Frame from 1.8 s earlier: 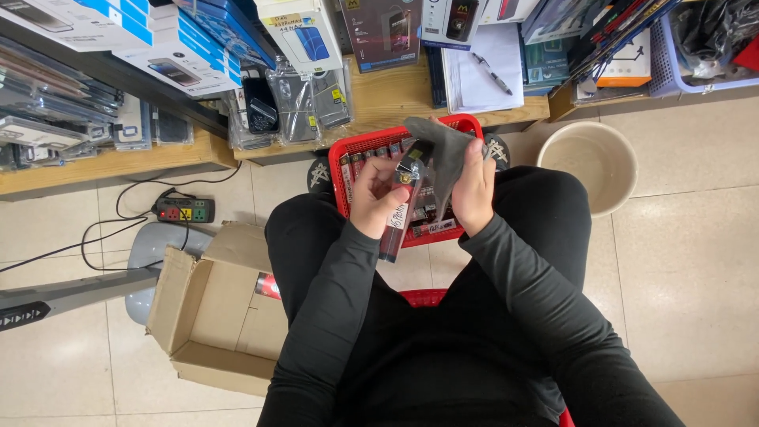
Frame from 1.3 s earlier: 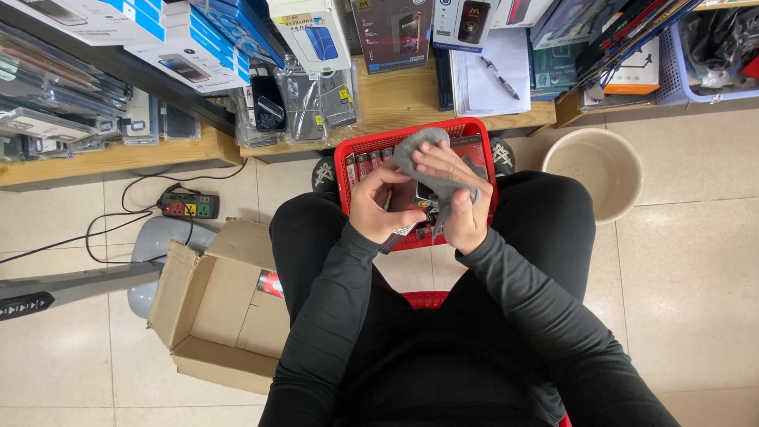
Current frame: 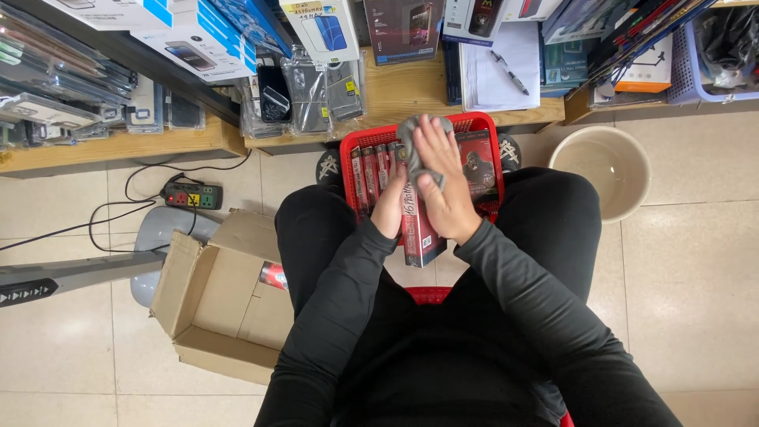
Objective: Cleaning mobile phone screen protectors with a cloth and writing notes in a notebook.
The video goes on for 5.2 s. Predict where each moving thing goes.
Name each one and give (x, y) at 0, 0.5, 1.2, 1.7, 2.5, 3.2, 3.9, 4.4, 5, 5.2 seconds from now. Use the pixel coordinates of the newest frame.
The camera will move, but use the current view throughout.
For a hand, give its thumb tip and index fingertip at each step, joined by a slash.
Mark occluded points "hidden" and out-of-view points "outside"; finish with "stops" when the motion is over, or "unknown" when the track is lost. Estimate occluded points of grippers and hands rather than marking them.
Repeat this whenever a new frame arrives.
red and black screen protector box: (419, 213) (388, 179) (384, 166) (360, 160) (408, 191) (412, 213) (412, 195) (412, 202) (358, 182) (402, 196)
grey cleaning cloth: (421, 152) (420, 185) (435, 204) (379, 206) (447, 155) (418, 152) (438, 162) (446, 156) (411, 225) (440, 166)
left hand: (404, 162)/(404, 140) (397, 147)/(357, 113) (367, 151)/(348, 118) (313, 128)/(339, 116) (378, 152)/(399, 128) (402, 153)/(405, 129) (417, 200)/(397, 133) (407, 199)/(391, 130) (303, 142)/(358, 120) (356, 149)/(384, 129)
right hand: (426, 178)/(415, 129) (448, 149)/(428, 166) (416, 168)/(408, 168) (372, 260)/(349, 219) (473, 154)/(451, 148) (408, 192)/(403, 141) (470, 185)/(424, 153) (477, 154)/(432, 139) (424, 217)/(397, 182) (456, 178)/(436, 142)

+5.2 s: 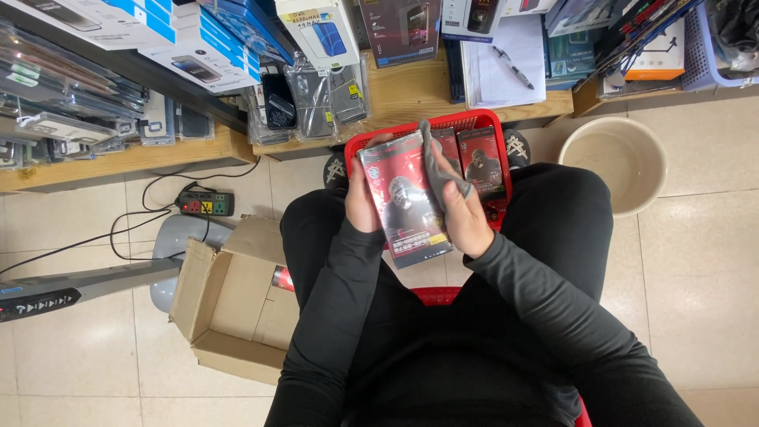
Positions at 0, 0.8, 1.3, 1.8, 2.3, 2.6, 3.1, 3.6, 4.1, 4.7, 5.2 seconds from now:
red and black screen protector box: (404, 199) (388, 184) (385, 193) (404, 226) (389, 203) (353, 179) (411, 222) (349, 171) (341, 164) (349, 166) (358, 163)
grey cleaning cloth: (439, 168) (378, 198) (417, 175) (386, 179) (438, 169) (372, 229) (418, 192) (452, 168) (411, 203) (419, 196) (501, 142)
left hand: (356, 155)/(383, 134) (348, 146)/(376, 131) (362, 148)/(376, 152) (380, 156)/(390, 149) (363, 154)/(390, 157) (309, 152)/(346, 136) (396, 151)/(422, 150) (286, 162)/(311, 145) (289, 197)/(266, 165) (329, 202)/(289, 161) (311, 149)/(296, 139)
right hand: (454, 180)/(434, 145) (378, 243)/(359, 199) (460, 188)/(416, 159) (405, 216)/(384, 184) (471, 144)/(463, 163) (405, 286)/(366, 242) (414, 184)/(401, 148) (479, 136)/(457, 145) (441, 187)/(417, 188) (454, 163)/(430, 163) (557, 114)/(523, 110)

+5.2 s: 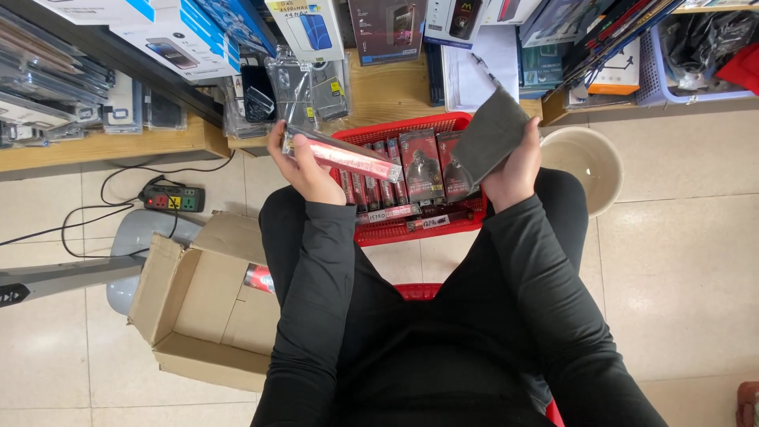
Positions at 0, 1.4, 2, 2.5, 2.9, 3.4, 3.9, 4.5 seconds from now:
red and black screen protector box: (344, 154) (377, 148) (380, 106) (389, 104) (401, 108) (400, 109) (397, 110) (405, 106)
grey cleaning cloth: (486, 136) outside stops
left hand: (297, 137)/(281, 127) (331, 111)/(349, 99) (395, 106)/(354, 69) (412, 117)/(354, 68) (417, 137)/(373, 74) (405, 140)/(390, 90) (397, 142)/(365, 80) (406, 138)/(381, 81)
right hand: (535, 115)/(503, 110) (422, 60)/(404, 63) (404, 116)/(410, 56) (412, 112)/(417, 88) (439, 87)/(432, 102) (448, 91)/(441, 121) (442, 96)/(434, 86) (412, 127)/(397, 114)

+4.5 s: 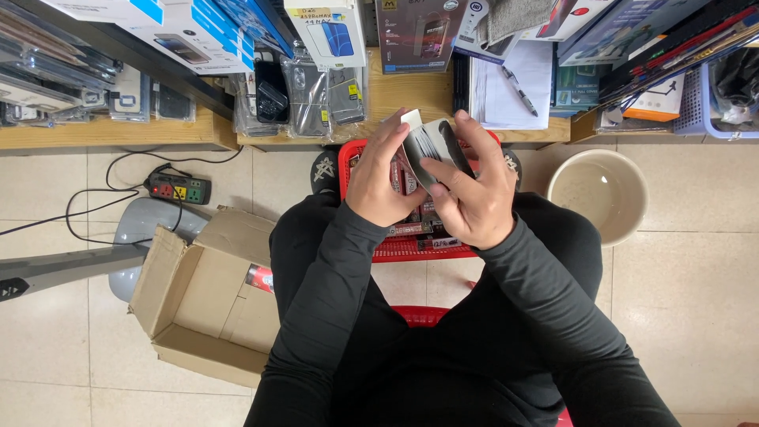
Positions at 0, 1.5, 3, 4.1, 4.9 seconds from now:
red and black screen protector box: (433, 152) (431, 157) (431, 154) (412, 148) (410, 149)
left hand: (429, 176)/(409, 123) (441, 177)/(408, 129) (445, 180)/(407, 126) (427, 181)/(396, 119) (424, 178)/(403, 123)
right hand: (440, 183)/(424, 163) (422, 197)/(417, 165) (430, 192)/(428, 156) (438, 144)/(443, 139) (436, 157)/(430, 147)

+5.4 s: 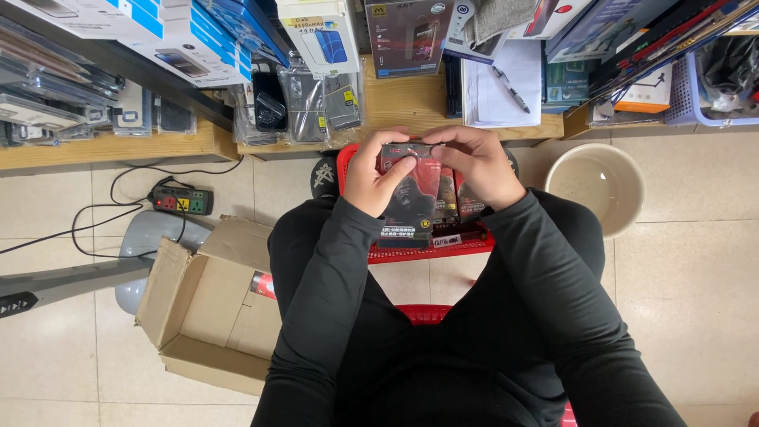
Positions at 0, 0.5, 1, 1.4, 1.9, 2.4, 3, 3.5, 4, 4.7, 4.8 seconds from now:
red and black screen protector box: (408, 195) (409, 220) (414, 188) (404, 169) (381, 170) stops
clear and black pen: (511, 90) (511, 90) (511, 90) (502, 91) (555, 121) (588, 121) (593, 174) (527, 120) (539, 99) (524, 142) (517, 137)
white lined notebook: (502, 85) (502, 85) (502, 85) (502, 85) (503, 91) (505, 94) (412, 131) (428, 171) (414, 165) (441, 178) (439, 175)
left hand: (414, 159)/(405, 137) (396, 172)/(393, 163) (393, 168)/(396, 167) (389, 167)/(390, 163) (365, 152)/(365, 148) (380, 158)/(379, 152) (408, 174)/(384, 139) (402, 182)/(386, 137) (398, 163)/(384, 145) (421, 175)/(408, 156) (418, 177)/(407, 157)
right hand: (434, 149)/(427, 140) (432, 191)/(434, 175) (522, 110)/(523, 91) (521, 109)/(514, 99) (530, 120)/(535, 120) (536, 124)/(550, 121) (521, 164)/(549, 203) (481, 130)/(512, 152) (522, 104)/(501, 99) (584, 89)/(538, 130) (588, 95)/(513, 119)

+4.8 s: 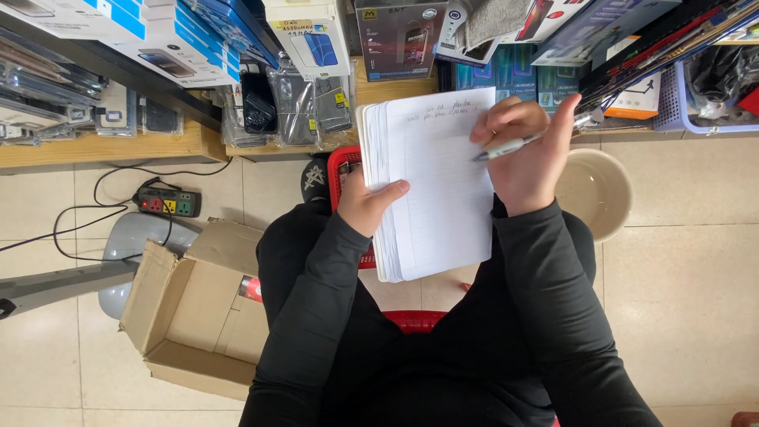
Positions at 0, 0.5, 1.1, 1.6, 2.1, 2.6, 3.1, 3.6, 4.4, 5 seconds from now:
clear and black pen: (508, 147) (510, 183) (496, 195) (488, 194) (488, 195) (489, 196) (493, 195) (494, 196) (498, 199) (500, 201)
white lined notebook: (429, 184) (444, 212) (443, 207) (445, 207) stops
left hand: (408, 184)/(397, 163) (431, 212)/(422, 190) stops
right hand: (578, 106)/(504, 128) (461, 159)/(470, 157) (451, 163)/(458, 171) (446, 160)/(452, 171) (444, 163)/(449, 174) (447, 163)/(451, 175) (452, 163)/(457, 176) (453, 161)/(459, 177) (459, 158)/(466, 180) (461, 157)/(472, 183)

